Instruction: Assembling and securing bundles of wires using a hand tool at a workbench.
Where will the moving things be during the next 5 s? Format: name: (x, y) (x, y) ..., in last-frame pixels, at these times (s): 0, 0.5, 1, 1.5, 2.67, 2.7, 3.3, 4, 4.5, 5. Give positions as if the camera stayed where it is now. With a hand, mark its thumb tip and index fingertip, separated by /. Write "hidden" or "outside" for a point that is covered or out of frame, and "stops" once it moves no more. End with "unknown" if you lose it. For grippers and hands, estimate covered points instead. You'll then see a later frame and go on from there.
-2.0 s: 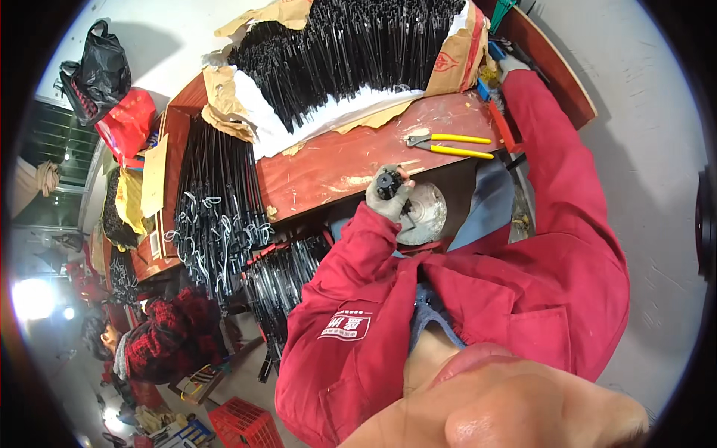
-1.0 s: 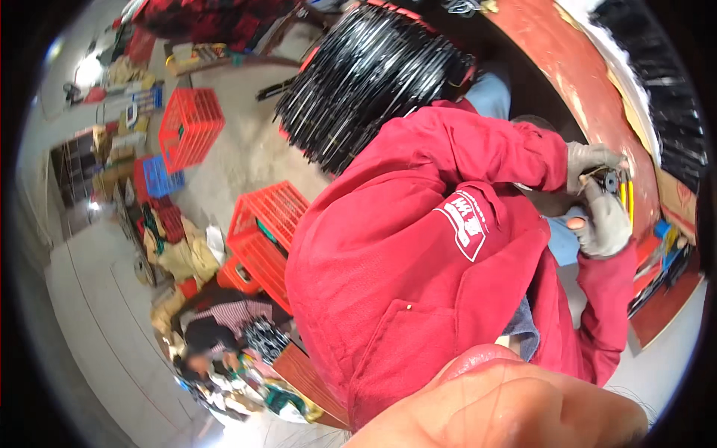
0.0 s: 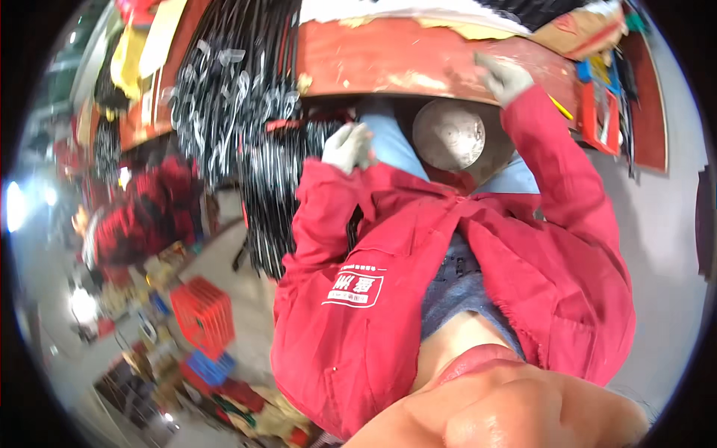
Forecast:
bunch of thin black umbrella ribs: hidden hidden hidden outside (364, 15) (366, 16) (397, 32) (499, 83) (470, 130) (474, 128)
left hand: (360, 132)/(366, 137) (409, 4)/outside outside outside (379, 34)/(380, 29) (382, 37)/(382, 32) (414, 50)/(413, 41) (459, 117)/(460, 113) (477, 108)/(475, 67) (484, 98)/(470, 63)
right hand: (477, 81)/(469, 62) (445, 13)/(448, 12) (448, 14)/(452, 14) (463, 22)/(458, 20) (419, 11)/(416, 6) (417, 5)/(415, 1) (443, 60)/(442, 57) (485, 96)/(476, 89) (454, 174)/(451, 171) (452, 172)/(449, 164)

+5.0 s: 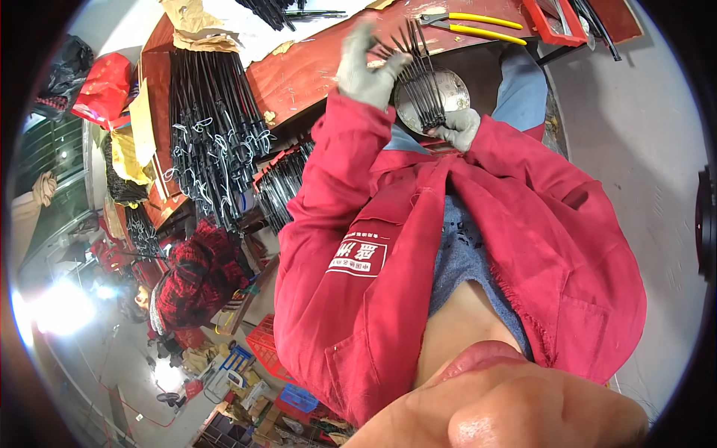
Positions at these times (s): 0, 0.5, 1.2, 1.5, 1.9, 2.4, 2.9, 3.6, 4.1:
bunch of thin black umbrella ribs: (421, 83) (415, 78) (410, 57) (395, 60) (396, 64) (408, 55) stops
left hand: (402, 52)/(366, 32) (393, 16)/(388, 5) (400, 44)/(396, 33) (388, 45)/(384, 33) (383, 41)/(383, 32) (401, 34)/(399, 24) (408, 40)/(406, 31) (410, 42)/(406, 30) (399, 39)/(395, 24)
right hand: (434, 134)/(427, 128) (442, 145)/(441, 145) (428, 32)/(424, 24) outside (542, 6)/(538, 0) (544, 10)/(540, 3) (448, 29)/(432, 16) (426, 25)/(413, 15) (424, 28)/(409, 20)

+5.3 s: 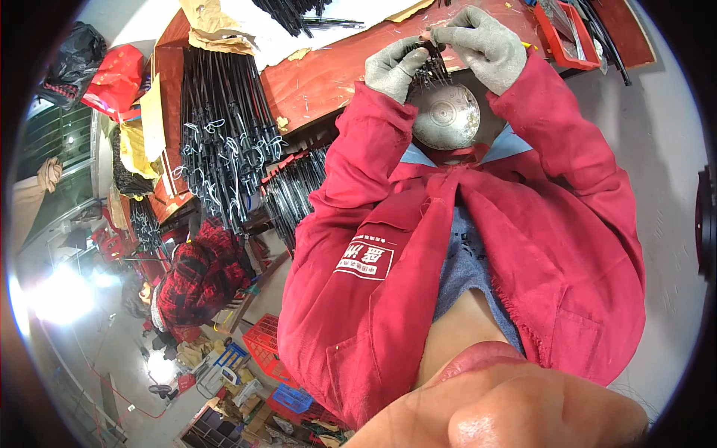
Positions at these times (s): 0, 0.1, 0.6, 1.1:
bunch of thin black umbrella ribs: (431, 69) (430, 70) (432, 69) (461, 116)
left hand: (422, 55)/(421, 40) (421, 54)/(419, 39) (431, 57)/(434, 42) (452, 96)/(459, 86)
right hand: (452, 55)/(430, 39) (449, 54)/(430, 39) (460, 43)/(451, 36) (565, 44)/(564, 37)

